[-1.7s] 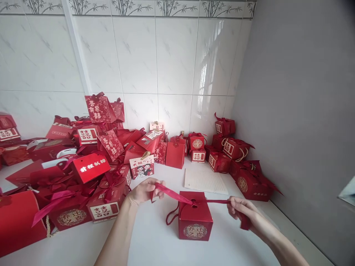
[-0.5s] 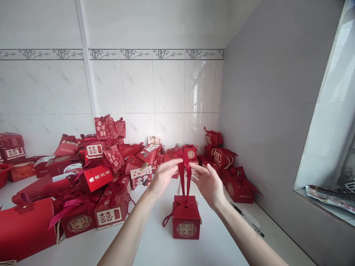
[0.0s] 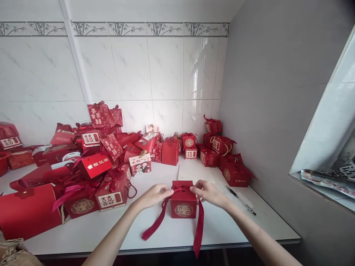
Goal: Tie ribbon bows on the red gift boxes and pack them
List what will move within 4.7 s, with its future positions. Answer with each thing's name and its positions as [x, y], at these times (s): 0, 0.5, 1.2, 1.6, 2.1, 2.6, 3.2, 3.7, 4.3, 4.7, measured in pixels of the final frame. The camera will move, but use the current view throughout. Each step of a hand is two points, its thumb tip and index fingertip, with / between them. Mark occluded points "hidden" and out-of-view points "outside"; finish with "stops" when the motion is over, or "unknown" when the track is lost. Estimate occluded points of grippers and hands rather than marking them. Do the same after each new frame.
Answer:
red gift box with gold emblem: [183, 200] [192, 218] [191, 219] [190, 217] [190, 223] stops
red satin ribbon: [183, 190] [189, 208] [189, 211] [188, 207] [183, 200] [182, 201] [183, 199] [187, 199] [187, 200] [189, 203]
left hand: [173, 190]/[167, 195] [178, 212]/[172, 224] [177, 216]/[168, 225] [176, 205]/[166, 215] [179, 200]/[175, 201] [176, 202]/[173, 207] [181, 198]/[177, 207] [192, 197]/[190, 196] [189, 205]/[190, 210] [188, 198]/[190, 211]
right hand: [190, 185]/[196, 190] [204, 203]/[209, 213] [205, 210]/[212, 222] [208, 202]/[210, 212] [186, 197]/[183, 201] [187, 201]/[188, 198] [186, 201]/[184, 198] [188, 204]/[189, 192] [190, 199]/[193, 195] [191, 199]/[192, 203]

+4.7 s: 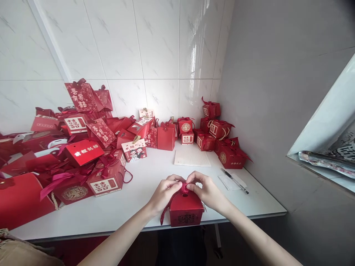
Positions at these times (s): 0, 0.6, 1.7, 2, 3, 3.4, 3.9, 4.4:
left hand: [183, 182]/[186, 195] [182, 182]/[185, 196] [172, 193]/[169, 200] [177, 194]/[170, 200] [172, 192]/[186, 191] [178, 195]/[188, 188] [174, 192]/[168, 200] [173, 194]/[166, 201]
right hand: [187, 184]/[187, 187] [189, 190]/[186, 192] [195, 189]/[202, 199] [191, 193]/[203, 205] [191, 172]/[195, 176] [185, 191]/[199, 205] [190, 189]/[198, 199] [197, 190]/[208, 197]

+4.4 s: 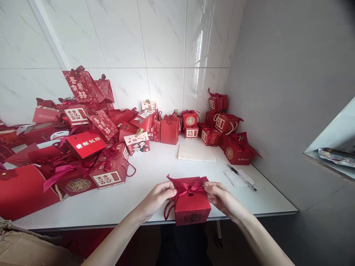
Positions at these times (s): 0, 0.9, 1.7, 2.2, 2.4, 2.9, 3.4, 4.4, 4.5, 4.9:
red gift box with gold emblem: [191, 202] [186, 196] [185, 193] [186, 195] [187, 195] [187, 196] [185, 198] stops
red satin ribbon: [189, 189] [187, 186] [181, 181] [185, 184] [185, 185] [185, 186] [185, 189] [181, 184] [181, 184] [182, 187]
left hand: [178, 190]/[170, 196] [168, 186]/[165, 180] [168, 180]/[175, 179] [181, 180]/[182, 185] [181, 184]/[182, 185] [182, 183]/[182, 188] [183, 184]/[183, 187] [168, 181]/[170, 181] [169, 180]/[169, 183] [172, 181]/[164, 194]
right hand: [203, 187]/[215, 193] [218, 194]/[211, 198] [164, 208]/[158, 200] [185, 212]/[175, 215] [187, 214]/[177, 218] [185, 222]/[175, 230] [202, 190]/[200, 185] [183, 169]/[197, 180] [185, 172]/[198, 182] [190, 175]/[197, 187]

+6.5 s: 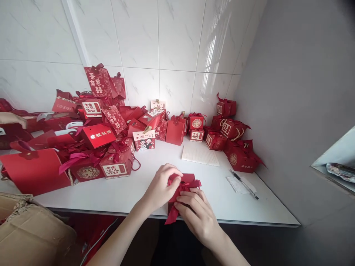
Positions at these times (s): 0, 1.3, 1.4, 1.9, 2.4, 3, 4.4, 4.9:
red gift box with gold emblem: [184, 194] [183, 197] [183, 198] [182, 198] [182, 197] [185, 198] [189, 199] [190, 198]
left hand: [177, 178]/[181, 179] [186, 184]/[186, 187] [186, 185]/[186, 188] [186, 185]/[186, 187] [172, 176]/[167, 186] [170, 179]/[166, 189] [170, 195]/[167, 202] [177, 212]/[174, 223]
right hand: [182, 207]/[175, 205] [197, 193]/[195, 192] [197, 178]/[201, 189] [191, 174]/[195, 186] [193, 177]/[195, 187] [197, 180]/[199, 192] [204, 210]/[198, 173] [202, 211]/[200, 174]

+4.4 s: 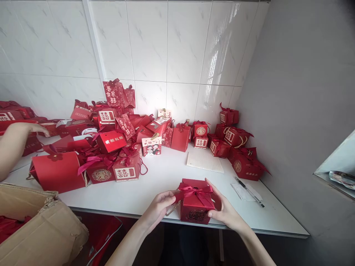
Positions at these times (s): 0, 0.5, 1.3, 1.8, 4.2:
red gift box with gold emblem: [196, 202] [197, 201] [196, 202] [197, 203] [204, 209]
left hand: [178, 196]/[175, 203] [185, 212]/[182, 223] [189, 215]/[182, 227] [186, 219]/[180, 232] unknown
right hand: [211, 212]/[204, 178] [208, 212]/[205, 178] [207, 211]/[206, 179] [205, 216]/[207, 183] [208, 224]/[231, 181]

